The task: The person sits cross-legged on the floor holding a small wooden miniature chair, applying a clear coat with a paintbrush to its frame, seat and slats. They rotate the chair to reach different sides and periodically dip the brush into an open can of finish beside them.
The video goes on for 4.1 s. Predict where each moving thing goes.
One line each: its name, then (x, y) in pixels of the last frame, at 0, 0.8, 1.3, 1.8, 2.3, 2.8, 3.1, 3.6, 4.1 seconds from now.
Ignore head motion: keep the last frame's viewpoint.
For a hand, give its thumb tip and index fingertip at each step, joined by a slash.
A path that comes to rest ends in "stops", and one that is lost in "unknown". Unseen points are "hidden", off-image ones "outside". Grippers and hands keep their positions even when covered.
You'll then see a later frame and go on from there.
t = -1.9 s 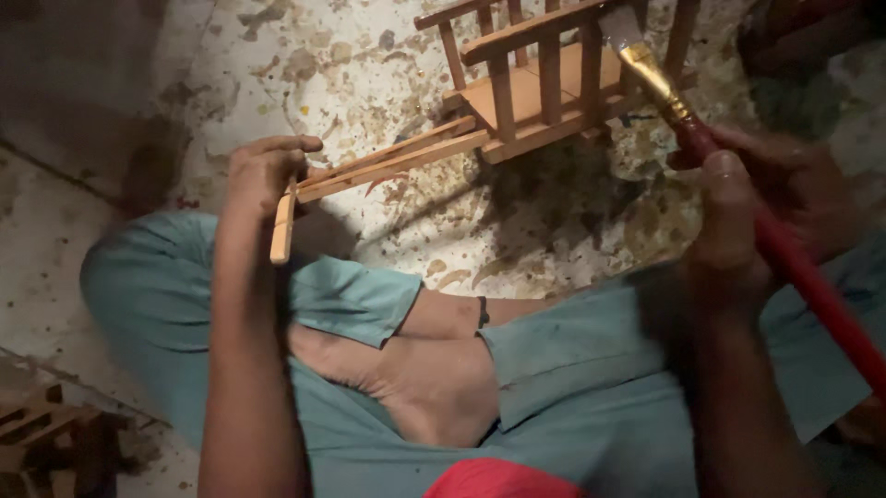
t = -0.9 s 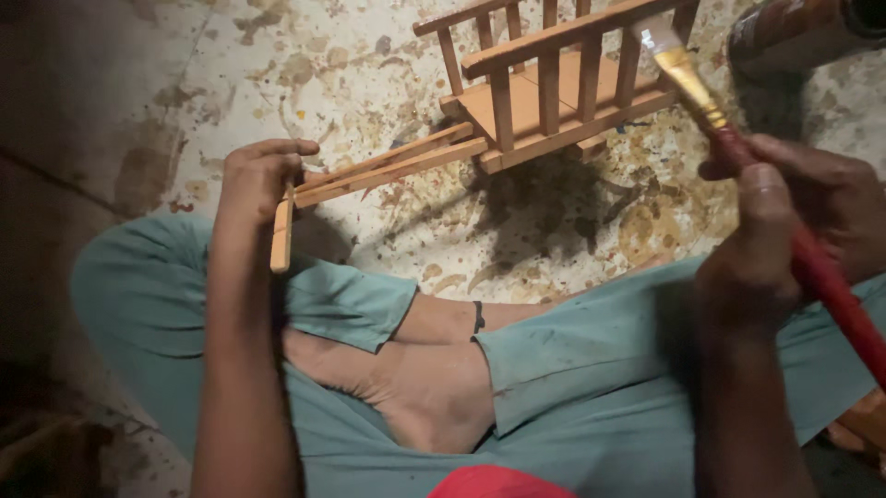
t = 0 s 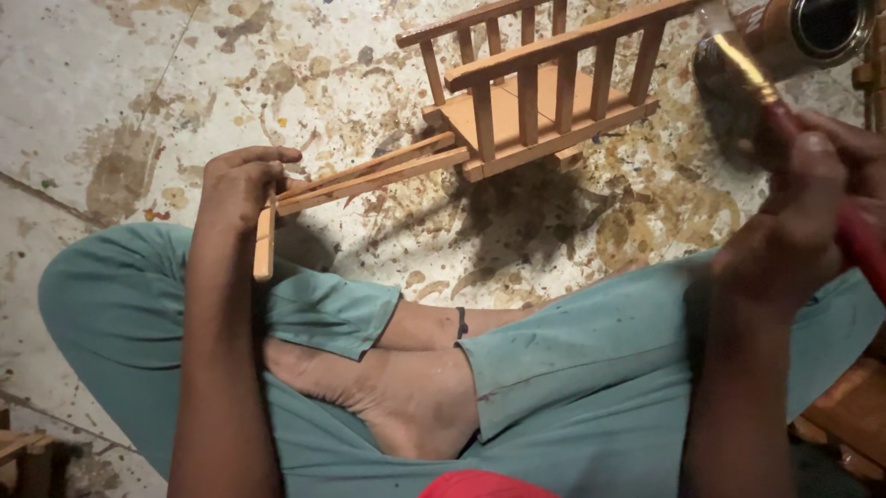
red-handled paintbrush: (796, 145) (798, 181) (609, 249) (735, 195) (750, 207) (667, 223) (782, 181) (664, 217) (602, 262)
right hand: (819, 152)/(808, 130) (799, 139)/(792, 127) (580, 222)/(588, 198) (710, 160)/(705, 150) (724, 160)/(733, 134) (647, 163)/(648, 146) (754, 138)/(762, 117) (643, 182)/(646, 164) (569, 208)/(574, 197)

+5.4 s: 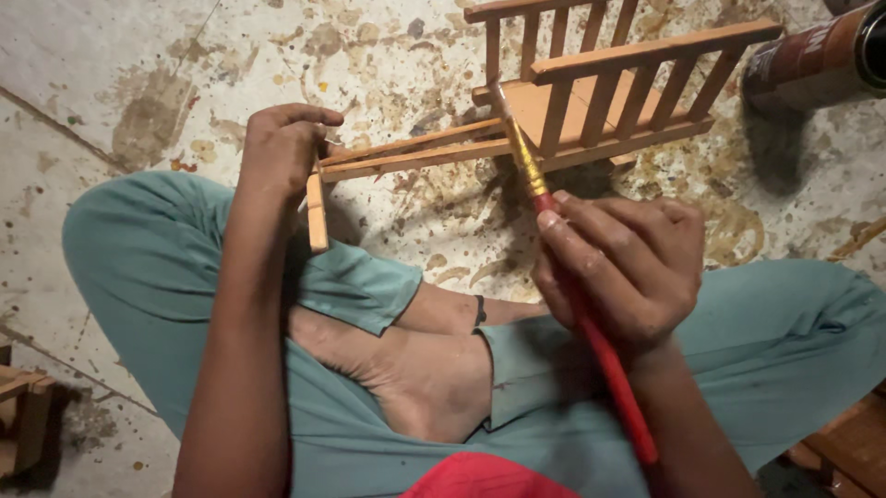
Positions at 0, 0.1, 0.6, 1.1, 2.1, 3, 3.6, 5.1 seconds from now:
miniature wooden cart with slatted sides: (574, 105) (576, 105) (577, 105) (567, 111) (554, 146) (553, 148) stops
red-handled paintbrush: (572, 270) (575, 266) (595, 254) (713, 248) (700, 240) (701, 239) (693, 256) (694, 365)
left hand: (313, 133)/(338, 124) (315, 133)/(339, 123) (316, 135)/(339, 124) (315, 132)/(339, 119) (316, 100)/(337, 77) (309, 100)/(334, 77) (309, 101)/(335, 81) (318, 110)/(346, 87)
right hand: (552, 231)/(551, 221) (556, 222)/(552, 216) (574, 211)/(564, 212) (683, 216)/(705, 190) (726, 249)/(702, 238) (724, 246)/(696, 237) (716, 257)/(696, 252) (639, 360)/(644, 348)

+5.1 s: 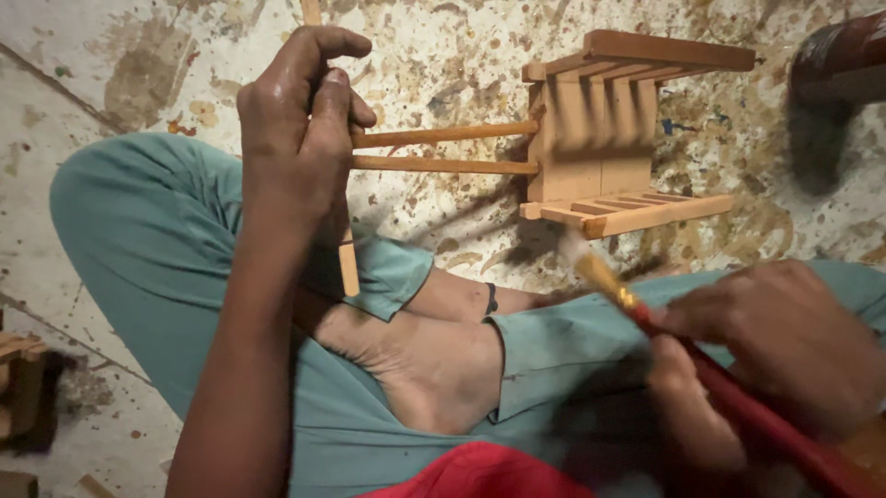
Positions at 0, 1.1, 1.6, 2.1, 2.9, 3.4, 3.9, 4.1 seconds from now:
miniature wooden cart with slatted sides: (588, 138) (589, 154) (594, 154) (598, 157) (602, 153) (598, 152) (595, 145) (590, 143)
red-handled paintbrush: (720, 376) (731, 330) (759, 295) (756, 295) (765, 295) (757, 299) (756, 305) (767, 282)
left hand: (330, 75)/(362, 50) (347, 102)/(372, 68) (347, 106)/(370, 68) (345, 113)/(369, 75) (338, 112)/(366, 77) (328, 96)/(355, 65) (320, 87)/(348, 57) (314, 86)/(343, 64)
right hand: (660, 366)/(666, 354) (739, 324)/(723, 318) (829, 292)/(802, 302) (820, 298)/(788, 307) (798, 299)/(766, 295) (756, 303)/(737, 284) (754, 314)/(738, 291) (758, 294)/(741, 273)

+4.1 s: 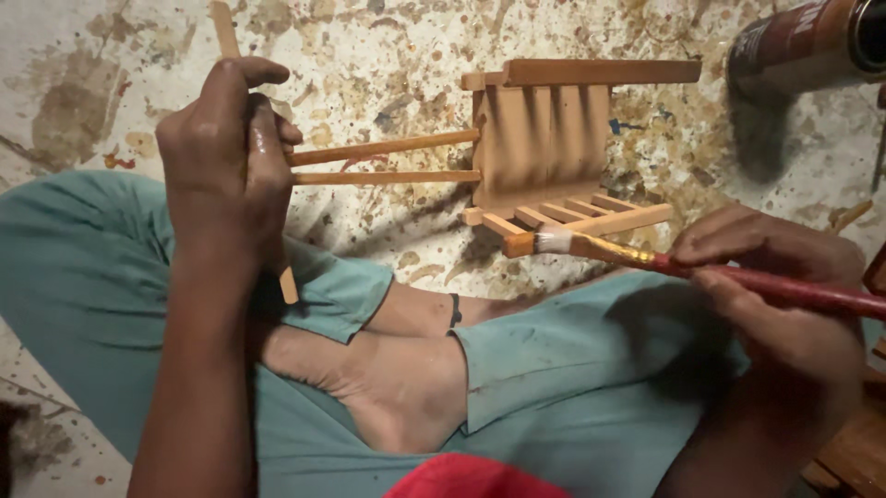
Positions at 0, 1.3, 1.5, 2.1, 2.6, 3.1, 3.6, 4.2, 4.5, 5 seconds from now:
miniature wooden cart with slatted sides: (536, 149) (530, 137) (529, 127) (523, 134) (528, 121) (534, 120) (531, 105) (528, 98) (523, 113) (522, 127)
red-handled paintbrush: (713, 274) (686, 121) (678, 85) (741, 0) (745, 105) (767, 192) (779, 181) (789, 205) (834, 123) outside
left hand: (249, 111)/(278, 87) (292, 64)/(309, 42) (301, 25)/outside outside (262, 19)/outside (271, 59)/outside (273, 78)/outside (269, 69)/outside (261, 13)/outside outside
right hand: (706, 287)/(689, 266) (715, 129)/(712, 70) (685, 96)/(685, 62) (718, 7)/outside (748, 121)/(725, 94) (751, 194)/(721, 169) (761, 188)/(735, 165) (819, 218)/(778, 186) (871, 133)/(839, 86) outside

